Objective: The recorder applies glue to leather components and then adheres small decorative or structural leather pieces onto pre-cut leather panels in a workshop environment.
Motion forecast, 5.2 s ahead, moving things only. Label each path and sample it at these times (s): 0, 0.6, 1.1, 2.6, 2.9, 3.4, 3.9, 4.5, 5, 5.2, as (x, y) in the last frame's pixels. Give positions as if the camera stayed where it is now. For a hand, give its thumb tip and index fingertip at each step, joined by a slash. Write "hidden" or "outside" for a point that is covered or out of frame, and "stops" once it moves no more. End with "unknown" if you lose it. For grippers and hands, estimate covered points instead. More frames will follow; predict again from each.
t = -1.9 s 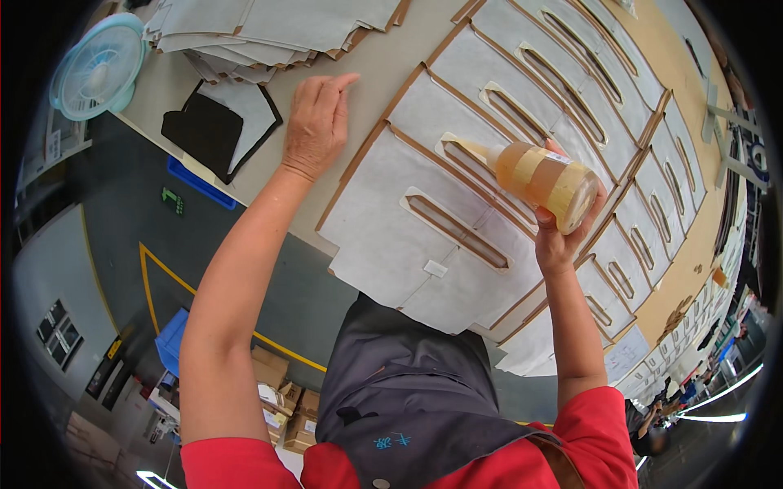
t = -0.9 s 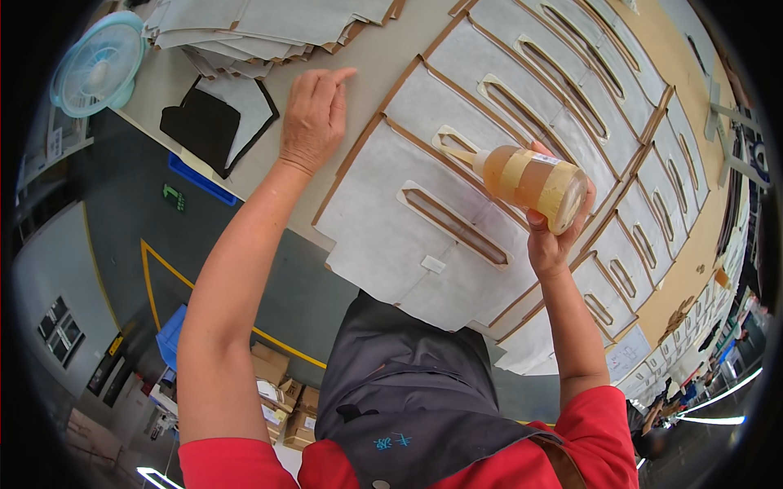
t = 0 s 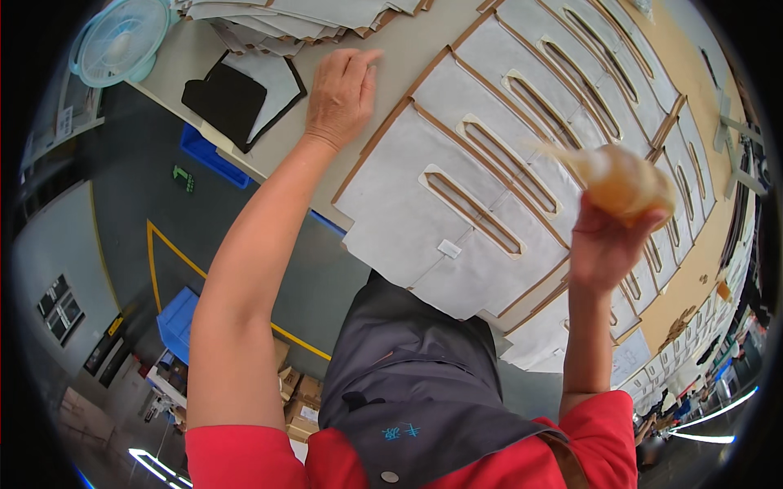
amber glue squeeze bottle: (621, 182) (517, 208) (505, 207) (623, 172) (710, 212) (653, 201) (567, 205) (441, 219) (383, 334) (403, 343)
folded black and white leather piece: (243, 97) (243, 97) (243, 97) (243, 97) (243, 97) (254, 93) (216, 166) (250, 191) (278, 215) (273, 222)
right hand: (654, 215)/(636, 164) (497, 245)/(550, 187) (492, 237)/(539, 188) (656, 209)/(635, 163) (706, 243)/(704, 190) (666, 231)/(651, 185) (622, 248)/(587, 175) (486, 261)/(461, 178) (379, 379)/(430, 329) (396, 402)/(431, 347)

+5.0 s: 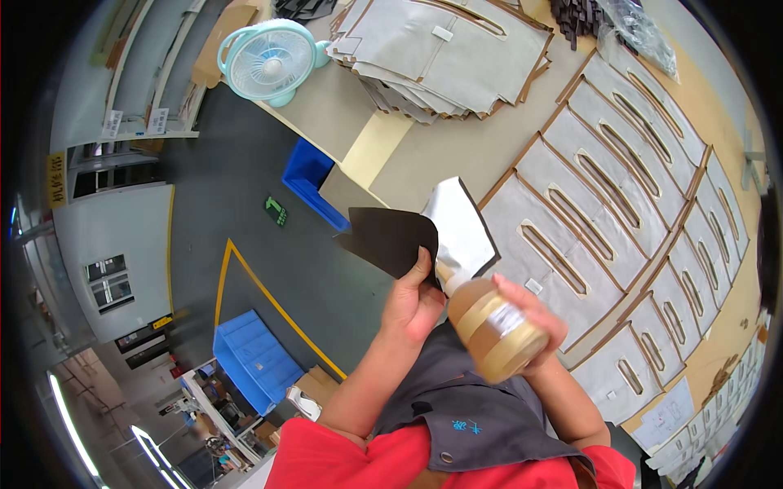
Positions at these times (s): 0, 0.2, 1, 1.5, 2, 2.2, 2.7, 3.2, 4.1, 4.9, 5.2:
amber glue squeeze bottle: (492, 325) (508, 330) (567, 261) (611, 240) (604, 232) (598, 229) (507, 199) (470, 141) (477, 134) stops
folded black and white leather piece: (422, 235) (423, 237) (436, 222) (385, 160) (394, 150) (399, 151) stops
clear plastic bag of parts: (639, 34) (639, 34) (639, 34) (639, 34) (639, 34) (639, 34) (639, 34) (639, 34) (639, 34) (645, 39) (661, 48)
left hand: (421, 249)/(426, 236) (427, 252)/(430, 239) (432, 243)/(436, 222) (376, 170)/(367, 164) (381, 151)/(367, 136) (372, 157)/(348, 140) (365, 219)/(364, 209) (398, 336)/(397, 331) (404, 353)/(405, 359) (408, 359)/(410, 361) (402, 357)/(408, 363)
right hand: (481, 364)/(531, 310) (493, 381)/(531, 321) (603, 262)/(567, 244) (641, 253)/(619, 229) (636, 244)/(615, 222) (630, 242)/(609, 221) (539, 184)/(507, 182) (494, 141)/(453, 136) (604, 57)/(607, 39) (632, 44)/(635, 23) (636, 144)/(630, 120)

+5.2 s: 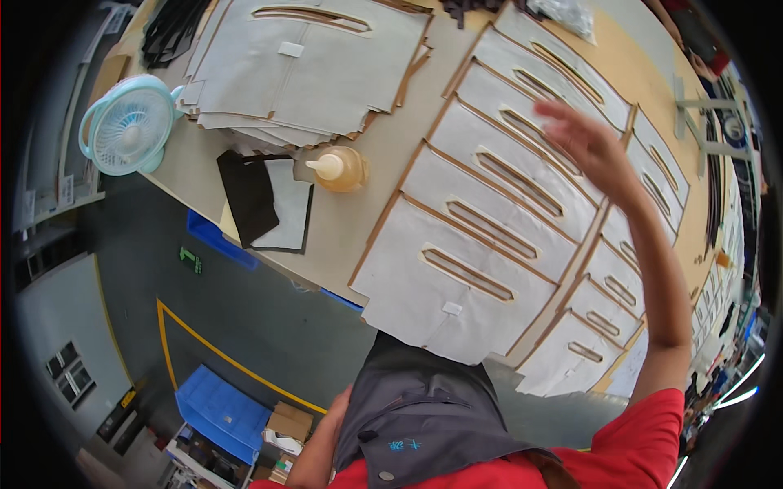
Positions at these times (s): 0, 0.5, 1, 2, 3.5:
left hand: (351, 384)/(359, 386) (334, 364)/(329, 367) (390, 378)/(380, 369) (407, 407)/(401, 400) unknown
right hand: (551, 132)/(541, 103) outside (492, 443)/(492, 430) (593, 334)/(596, 319) unknown

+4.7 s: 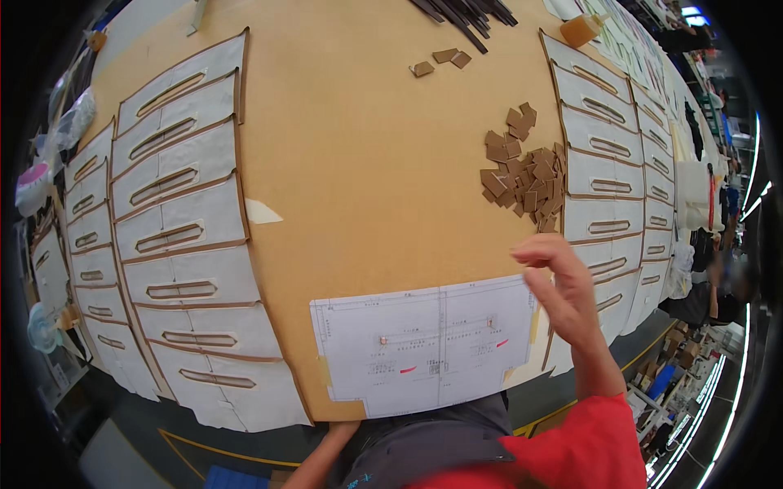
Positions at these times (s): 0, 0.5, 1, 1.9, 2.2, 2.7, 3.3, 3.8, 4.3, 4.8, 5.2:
white slotted leather panel: (607, 312) (607, 312) (607, 312) (593, 369) (619, 429) (584, 439) (436, 371) (436, 359) (439, 347) stops
left hand: (368, 390)/(369, 388) (377, 380)/(378, 377) (361, 386)/(361, 381) (372, 405)/(369, 393) (536, 433)/(554, 413) (571, 443)/(580, 420) (332, 328)/(318, 304) (352, 340)/(352, 331) (361, 342)/(370, 332) (355, 346)/(365, 335) (351, 345)/(356, 335)
right hand: (528, 277)/(522, 254) (433, 81)/(435, 57) (532, 145)/(531, 112) (602, 295)/(607, 295) (654, 364)/(657, 363) (607, 369)/(617, 357) (536, 282)/(536, 275) (534, 284)/(537, 263) (536, 281)/(542, 259) (509, 329)/(512, 319) (506, 328)/(507, 321)

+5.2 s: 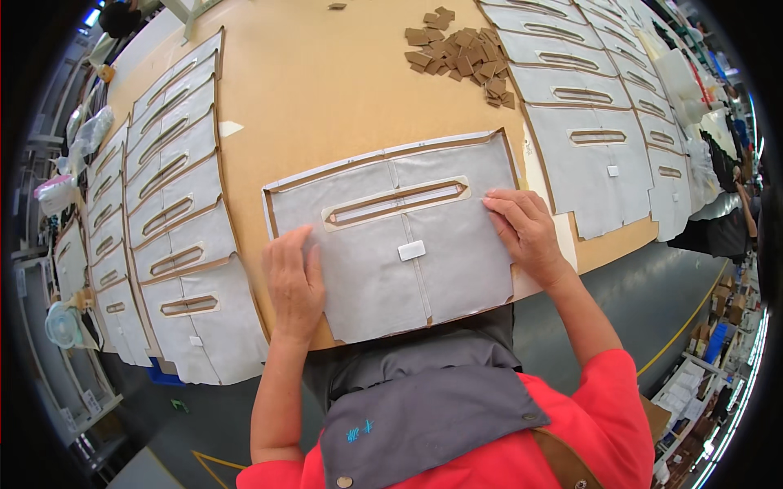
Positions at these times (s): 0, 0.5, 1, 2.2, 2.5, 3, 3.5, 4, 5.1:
small brown leather tab: hidden hidden hidden hidden (469, 263) (500, 240) (476, 188) (464, 190) (465, 190)
handful of brown leather tabs: (495, 93) (500, 93) (490, 86) (439, 266) (429, 272) (444, 276) hidden hidden hidden
left hand: (311, 249)/(311, 229) outside outside (419, 217)/(435, 197) (418, 232)/(436, 217) (479, 259)/(476, 249) (444, 245)/(460, 217) (445, 251)/(461, 220) (450, 247)/(465, 219)
right hand: (496, 216)/(490, 202) (505, 107)/(503, 89) (497, 100)/(492, 87) (453, 280)/(458, 256) (481, 267)/(481, 255) (511, 229)/(504, 221) (487, 176)/(490, 181) (470, 178)/(475, 186) (471, 176)/(478, 181)

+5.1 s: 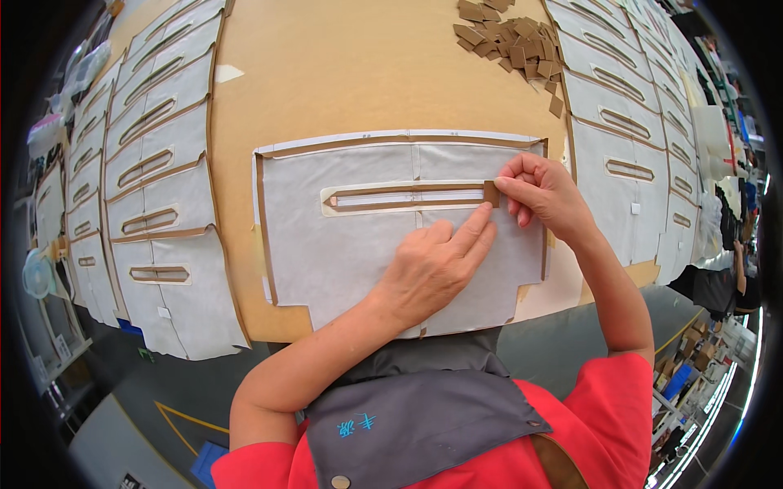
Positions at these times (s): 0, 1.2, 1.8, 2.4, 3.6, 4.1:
small brown leather tab: (491, 194) (490, 192) (489, 188) (487, 190) (492, 210) (492, 210)
left hand: (460, 253)/(484, 226) (461, 247)/(489, 223) (470, 167)/(463, 158) (481, 175)/(461, 167) (340, 287)/(359, 256) (333, 280)/(347, 250)
right hand: (499, 180)/(505, 186) (498, 179)/(513, 179) (492, 234)/(488, 199) (483, 237)/(483, 200) (378, 331)/(383, 319) (375, 324)/(373, 315)

